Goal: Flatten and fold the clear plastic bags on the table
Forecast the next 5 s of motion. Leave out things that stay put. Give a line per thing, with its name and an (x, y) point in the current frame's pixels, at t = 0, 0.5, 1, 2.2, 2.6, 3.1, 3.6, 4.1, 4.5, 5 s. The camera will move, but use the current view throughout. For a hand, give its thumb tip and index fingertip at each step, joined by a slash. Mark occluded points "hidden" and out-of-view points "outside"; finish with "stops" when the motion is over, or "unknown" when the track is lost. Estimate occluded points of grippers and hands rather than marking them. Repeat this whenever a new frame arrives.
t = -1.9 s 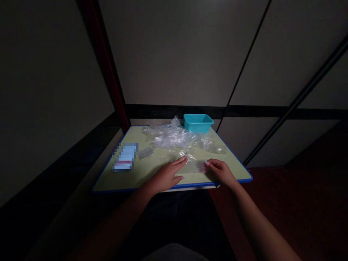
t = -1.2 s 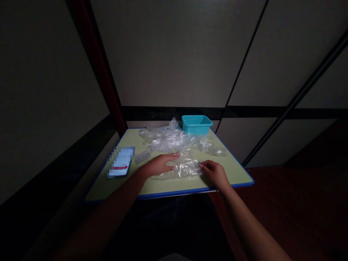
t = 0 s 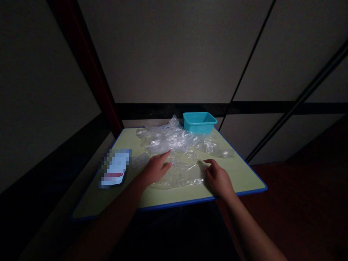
left hand: (170, 163)/(172, 151) (169, 161)/(172, 158) (175, 160)/(170, 159) (177, 160)/(176, 155) (173, 163)/(174, 160) (172, 157)/(170, 158) (175, 159)/(172, 160) (179, 157)/(178, 158) stops
right hand: (206, 169)/(204, 162) (205, 167)/(204, 162) (203, 168)/(203, 163) (205, 167)/(205, 169) (206, 168)/(206, 170) (206, 171)/(205, 174) (210, 173)/(209, 178) (211, 174)/(210, 167) (213, 176)/(211, 168) (214, 176)/(212, 168)

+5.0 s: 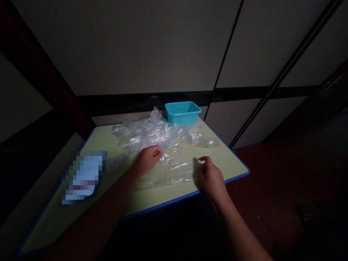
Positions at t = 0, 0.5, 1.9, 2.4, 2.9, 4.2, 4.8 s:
left hand: (163, 155)/(162, 156) (162, 154)/(161, 156) (161, 154)/(161, 156) (161, 154)/(162, 156) (161, 154)/(162, 155) (205, 201)/(198, 171) (194, 197)/(177, 173)
right hand: (201, 168)/(198, 161) (200, 166)/(198, 161) (185, 184)/(183, 167) (187, 187)/(190, 169) (186, 187)/(190, 169) (196, 185)/(192, 166) (195, 189)/(194, 166)

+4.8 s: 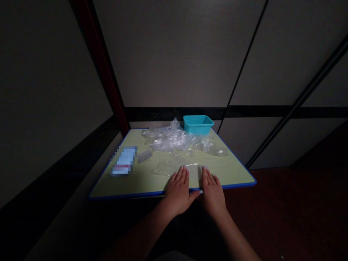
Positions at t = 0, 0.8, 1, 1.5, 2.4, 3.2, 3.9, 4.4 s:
left hand: (200, 191)/(189, 171) (165, 181)/(161, 167) (164, 180)/(159, 167) (201, 190)/(199, 172) (186, 167)/(184, 157) unknown

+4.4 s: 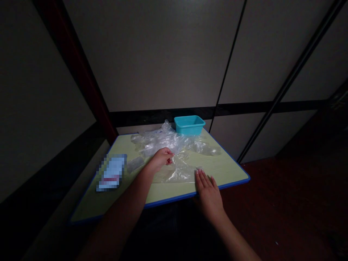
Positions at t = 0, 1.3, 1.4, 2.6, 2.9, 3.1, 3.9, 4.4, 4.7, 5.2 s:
left hand: (176, 154)/(171, 155) (179, 159)/(173, 157) (179, 159)/(173, 157) (179, 159)/(175, 157) (179, 156)/(175, 157) (178, 155)/(174, 155) (178, 161)/(177, 159) stops

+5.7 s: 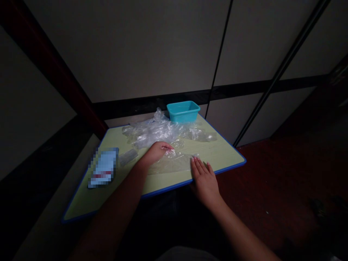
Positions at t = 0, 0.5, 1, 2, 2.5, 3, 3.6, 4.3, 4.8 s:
left hand: (169, 152)/(173, 150) (160, 150)/(169, 143) (195, 172)/(188, 158) (188, 175)/(187, 158) (183, 168)/(180, 155) (171, 161)/(169, 151) (200, 174)/(197, 157) (170, 162)/(166, 150) (178, 166)/(179, 153)
right hand: (193, 180)/(191, 160) (193, 179)/(191, 160) (194, 176)/(191, 161) (195, 178)/(190, 160) (194, 181)/(191, 160) (195, 180)/(191, 160) (195, 176)/(190, 161) (194, 180)/(191, 160) (185, 184)/(191, 158)

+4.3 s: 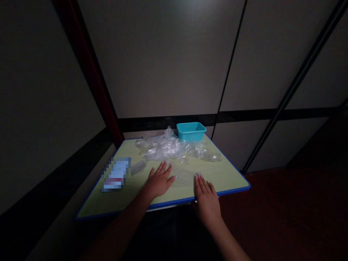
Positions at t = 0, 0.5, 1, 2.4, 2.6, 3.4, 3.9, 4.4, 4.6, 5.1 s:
left hand: (175, 177)/(172, 165) (182, 182)/(184, 169) (178, 180)/(182, 169) (180, 179)/(178, 167) (181, 177)/(175, 166) (184, 181)/(183, 171) (172, 178)/(171, 168) (157, 166)/(162, 160) (163, 168)/(166, 159) (189, 182)/(188, 169)
right hand: (197, 199)/(195, 177) (188, 202)/(195, 175) (182, 182)/(187, 170) (185, 176)/(189, 165) stops

